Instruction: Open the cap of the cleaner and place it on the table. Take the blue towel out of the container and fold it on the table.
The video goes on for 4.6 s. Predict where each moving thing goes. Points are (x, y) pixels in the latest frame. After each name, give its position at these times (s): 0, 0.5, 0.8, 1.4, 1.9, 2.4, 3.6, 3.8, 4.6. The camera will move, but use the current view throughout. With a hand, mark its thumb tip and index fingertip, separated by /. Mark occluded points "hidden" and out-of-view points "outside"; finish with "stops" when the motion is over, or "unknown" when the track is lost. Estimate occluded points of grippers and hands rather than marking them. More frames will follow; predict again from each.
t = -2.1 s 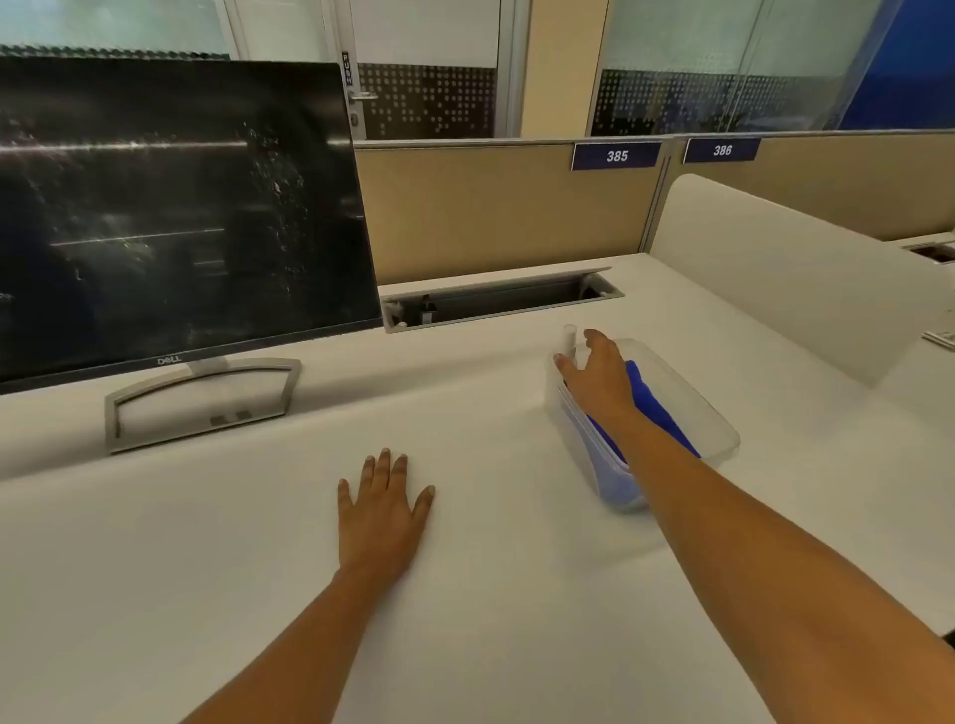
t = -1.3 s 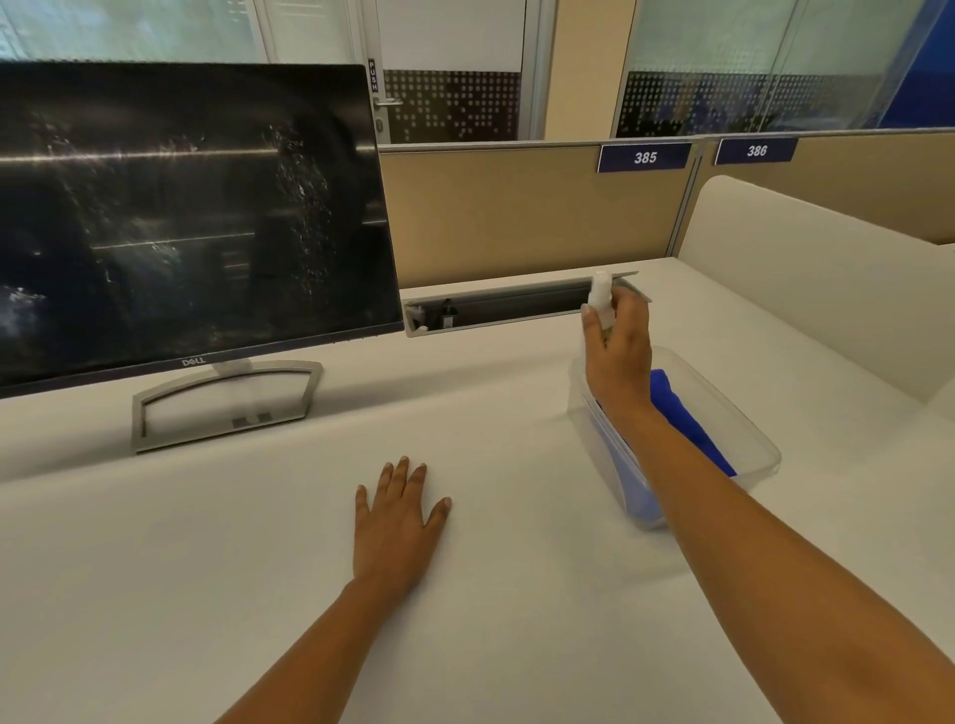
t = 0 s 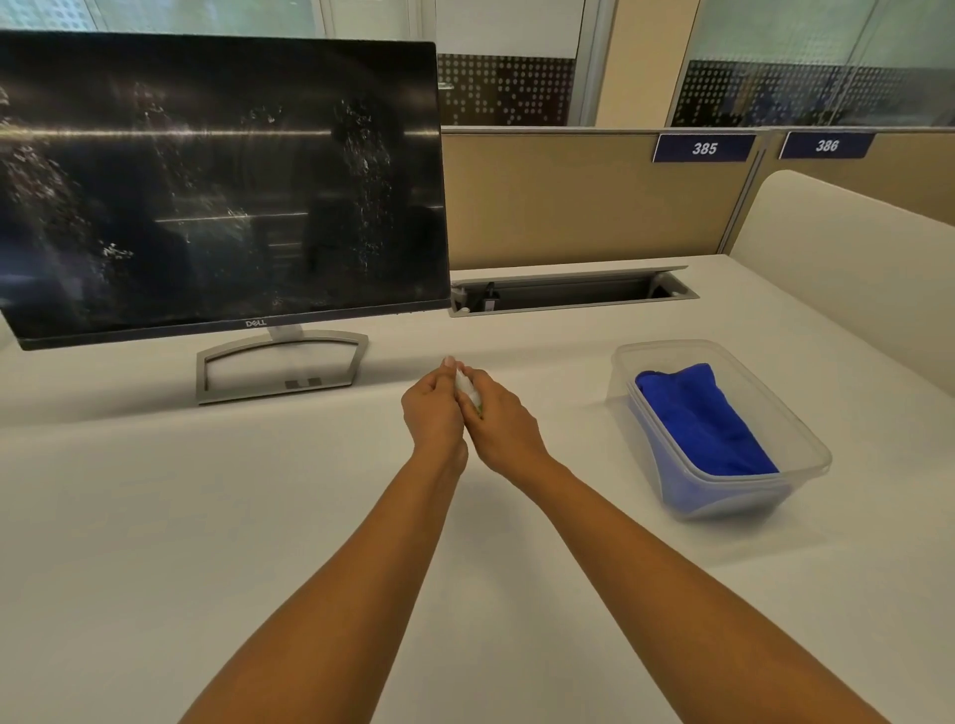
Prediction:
small white spray bottle: (472, 397) (487, 406) (498, 397) (505, 398) stops
small clear bottle cap: (452, 366) (383, 354) (408, 381) (436, 430) stops
blue microfiber towel: (704, 427) (704, 427) (704, 427) (704, 427) (704, 427) (687, 417) (697, 363) (627, 371) (354, 512)
left hand: (446, 361)/(459, 363) (388, 347)/(402, 354) (407, 374)/(414, 380) (439, 426)/(438, 417) (462, 439)/(453, 421) (534, 473)/(522, 441) (507, 491)/(496, 458) (456, 501)/(446, 468) (246, 528)/(246, 494)
right hand: (455, 378)/(460, 358) (474, 395)/(479, 387) (478, 385)/(486, 370) (490, 373)/(506, 358) (553, 361)/(566, 351) (657, 425)/(669, 403) (700, 333)/(713, 313) (635, 336)/(650, 314) (338, 492)/(353, 465)

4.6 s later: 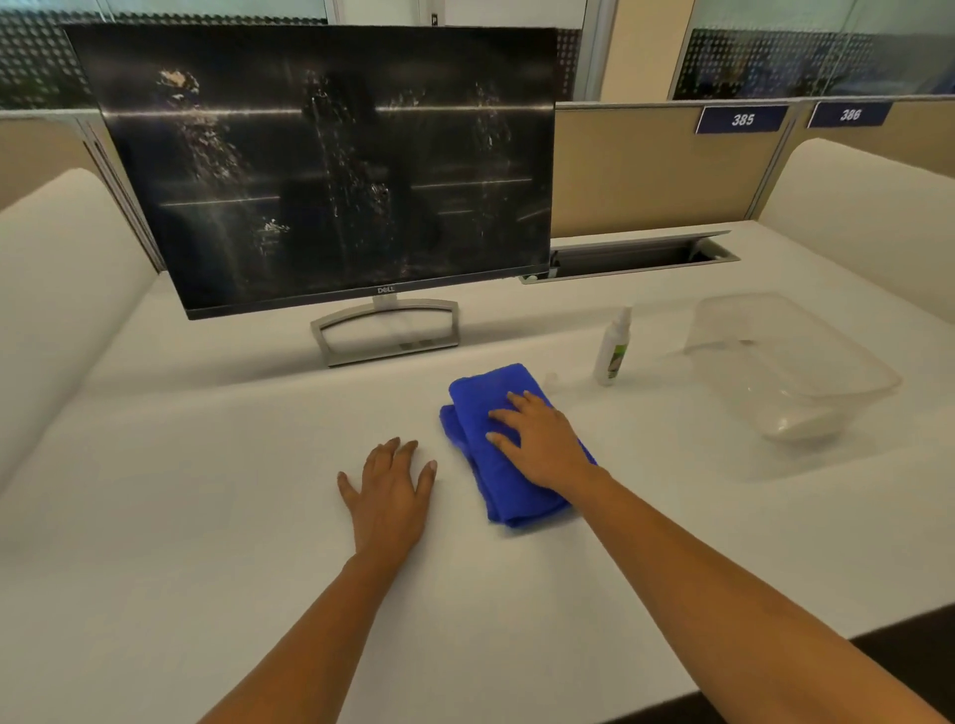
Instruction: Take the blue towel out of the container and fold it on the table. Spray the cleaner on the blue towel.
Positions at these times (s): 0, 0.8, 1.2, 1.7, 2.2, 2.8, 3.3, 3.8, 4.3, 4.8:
small white spray bottle: (613, 349) (611, 339) (605, 354) (550, 381) (536, 391) (538, 398) (551, 394) (546, 400) (524, 390) (538, 383)
left hand: (424, 459)/(409, 435) (484, 441)/(443, 402) stops
right hand: (491, 429)/(490, 409) (592, 335)/(614, 322) (587, 326)/(591, 321) (527, 356)/(537, 335) (519, 364)/(518, 341) (527, 365)/(520, 347) (521, 367)/(527, 334) (513, 388)/(512, 342) (527, 384)/(493, 354) (536, 373)/(505, 348)

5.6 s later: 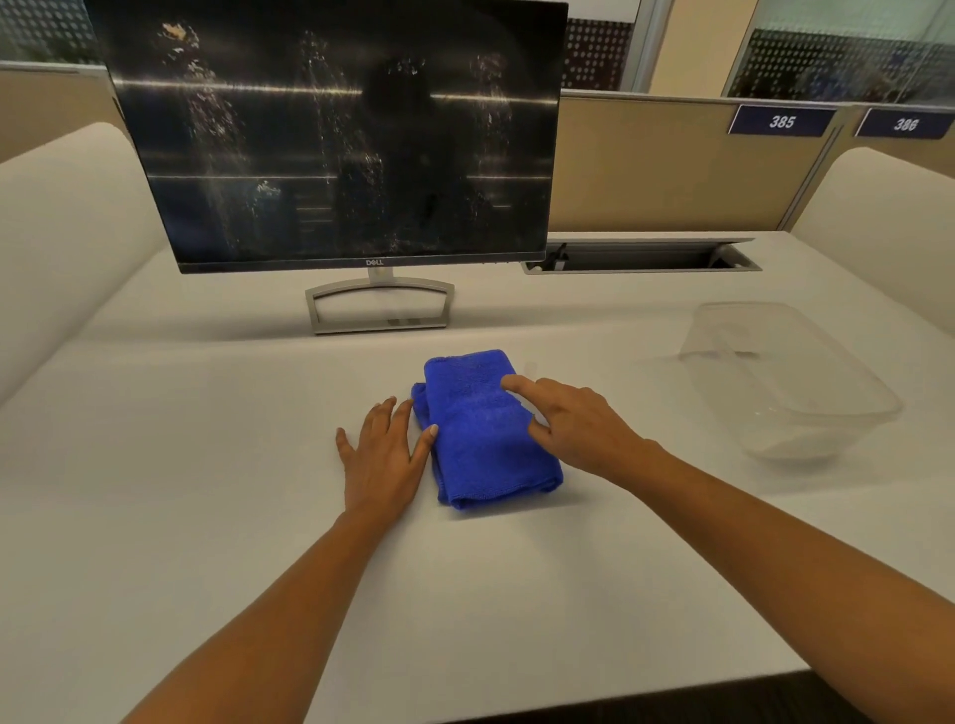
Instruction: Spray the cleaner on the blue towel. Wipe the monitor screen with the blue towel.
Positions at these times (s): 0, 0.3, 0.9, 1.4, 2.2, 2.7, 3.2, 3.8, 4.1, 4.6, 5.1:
small white spray bottle: (536, 413) (557, 436) (530, 377) (518, 337) (536, 431) (593, 360) (602, 363) stops
blue microfiber towel: (485, 428) (485, 428) (485, 428) (485, 428) (485, 428) (485, 428) (485, 428) (485, 428) (485, 428) (482, 429) (438, 382)
left hand: (430, 424)/(405, 394) (421, 426)/(391, 400) (411, 425)/(389, 399) (409, 423)/(387, 397) (408, 424)/(387, 398) (407, 425)/(385, 401) (407, 425)/(386, 401) (409, 426)/(386, 402) (408, 427)/(385, 402) (407, 427)/(384, 400) (351, 392)/(325, 369)
right hand: (531, 409)/(503, 378) (553, 433)/(525, 406) (523, 378)/(501, 349) (507, 339)/(496, 308) (532, 430)/(511, 410) (574, 359)/(598, 296) (576, 362)/(612, 328) (575, 380)/(620, 347) (601, 380)/(619, 406) (495, 402)/(520, 395) (437, 332)/(448, 323)

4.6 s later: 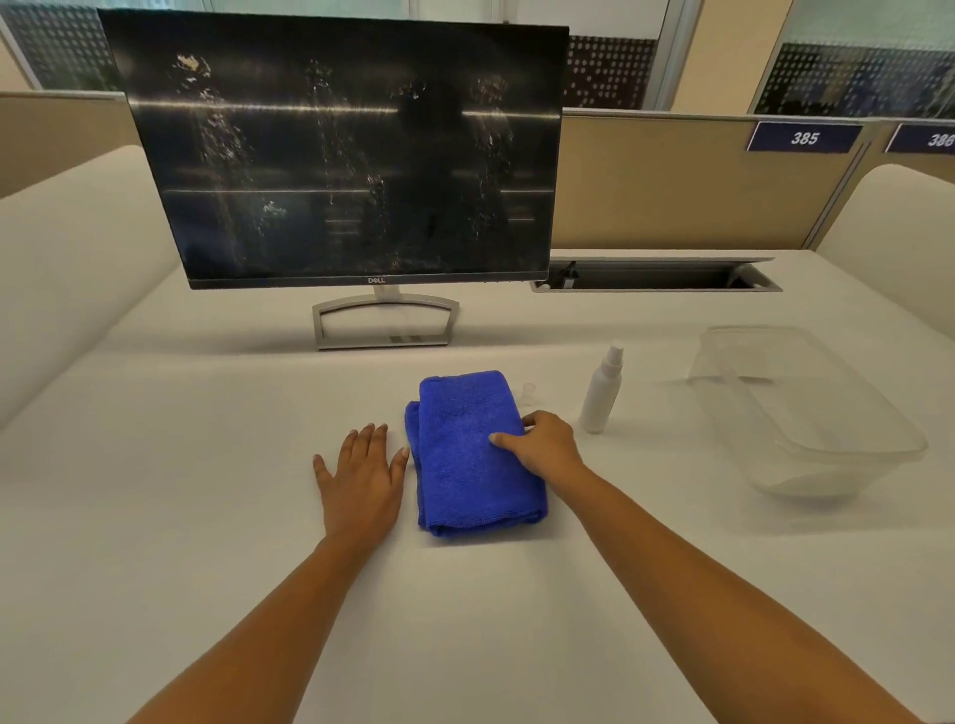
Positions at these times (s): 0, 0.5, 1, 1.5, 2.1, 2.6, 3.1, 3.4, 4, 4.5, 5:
blue microfiber towel: (475, 452) (429, 404) (311, 150) (250, 118) (208, 102) (205, 102) (253, 97) (226, 97) (222, 122) (204, 117) (262, 132)
left hand: (399, 447)/(379, 419) (343, 410)/(321, 387) (239, 231)/(224, 204) (139, 96)/(130, 65) (87, 7)/outside (84, 4)/outside (87, 21)/outside (89, 21)/outside (76, 2)/outside (93, 18)/outside (111, 39)/outside
right hand: (489, 426)/(517, 418) (431, 353)/(444, 344) (290, 137)/(308, 127) (210, 84)/(214, 86) (160, 103)/(189, 29) (170, 111)/(162, 37) (217, 43)/(253, 5) (164, 73)/outside (174, 122)/(147, 43) (145, 94)/(147, 14) (222, 129)/(205, 49)

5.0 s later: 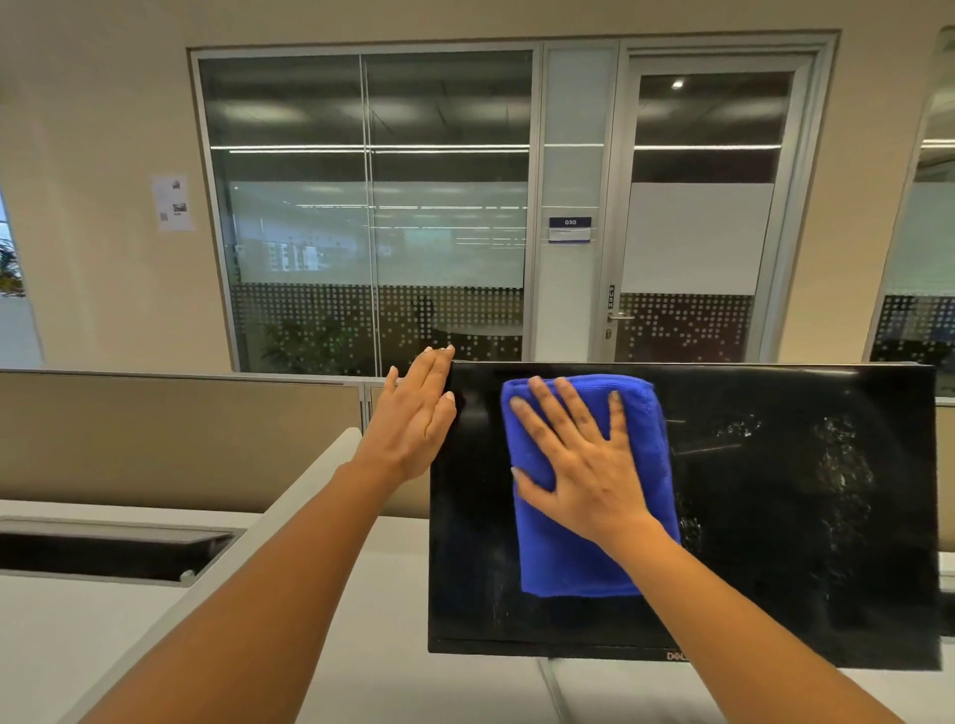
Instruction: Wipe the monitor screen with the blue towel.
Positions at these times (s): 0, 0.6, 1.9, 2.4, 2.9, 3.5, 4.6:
blue microfiber towel: (589, 485) (527, 470) (732, 474) (735, 472) (852, 476) (814, 482) (877, 473)
left hand: (445, 392)/(447, 344) (455, 399)/(445, 346) (603, 389)/(583, 343) (613, 390)/(585, 345) (605, 397)/(587, 348) (728, 397)/(694, 343) (736, 407)/(696, 349)
right hand: (517, 465)/(521, 392) (454, 435)/(478, 366) (668, 425)/(700, 359) (657, 447)/(660, 374) (802, 422)/(849, 367) (727, 453)/(732, 384) (802, 435)/(814, 365)

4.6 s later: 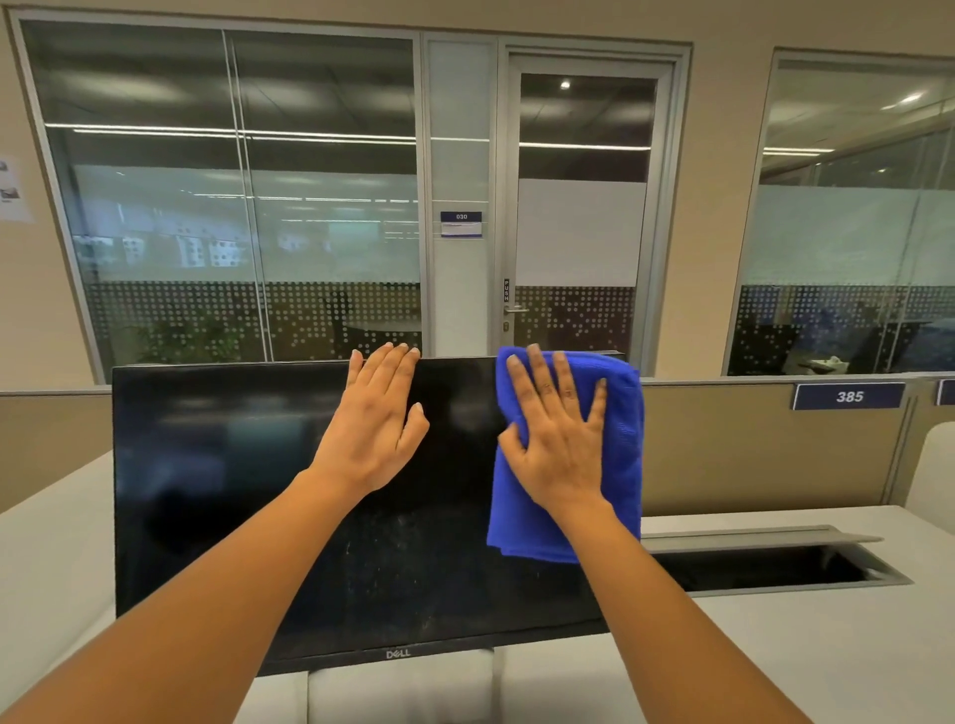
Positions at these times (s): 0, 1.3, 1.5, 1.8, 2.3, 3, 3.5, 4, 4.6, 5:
blue microfiber towel: (567, 455) (545, 502) (601, 491) (601, 497) (460, 512) (507, 509) (312, 524) (366, 520) (353, 504) (239, 500)
left hand: (418, 401)/(411, 344) (423, 404)/(413, 345) (424, 403)/(414, 345) (422, 404)/(412, 343) (408, 399)/(413, 339) (165, 420)/(153, 353) (161, 423)/(155, 353) (154, 423)/(157, 352) (93, 425)/(110, 354) (86, 425)/(109, 357)
right hand: (512, 423)/(519, 355) (483, 484)/(469, 421) (554, 451)/(568, 390) (566, 446)/(593, 396) (391, 484)/(397, 415) (460, 459)/(500, 406) (238, 519)/(222, 444) (309, 500)/(296, 429) (294, 467)/(317, 400) (162, 499)/(141, 429)

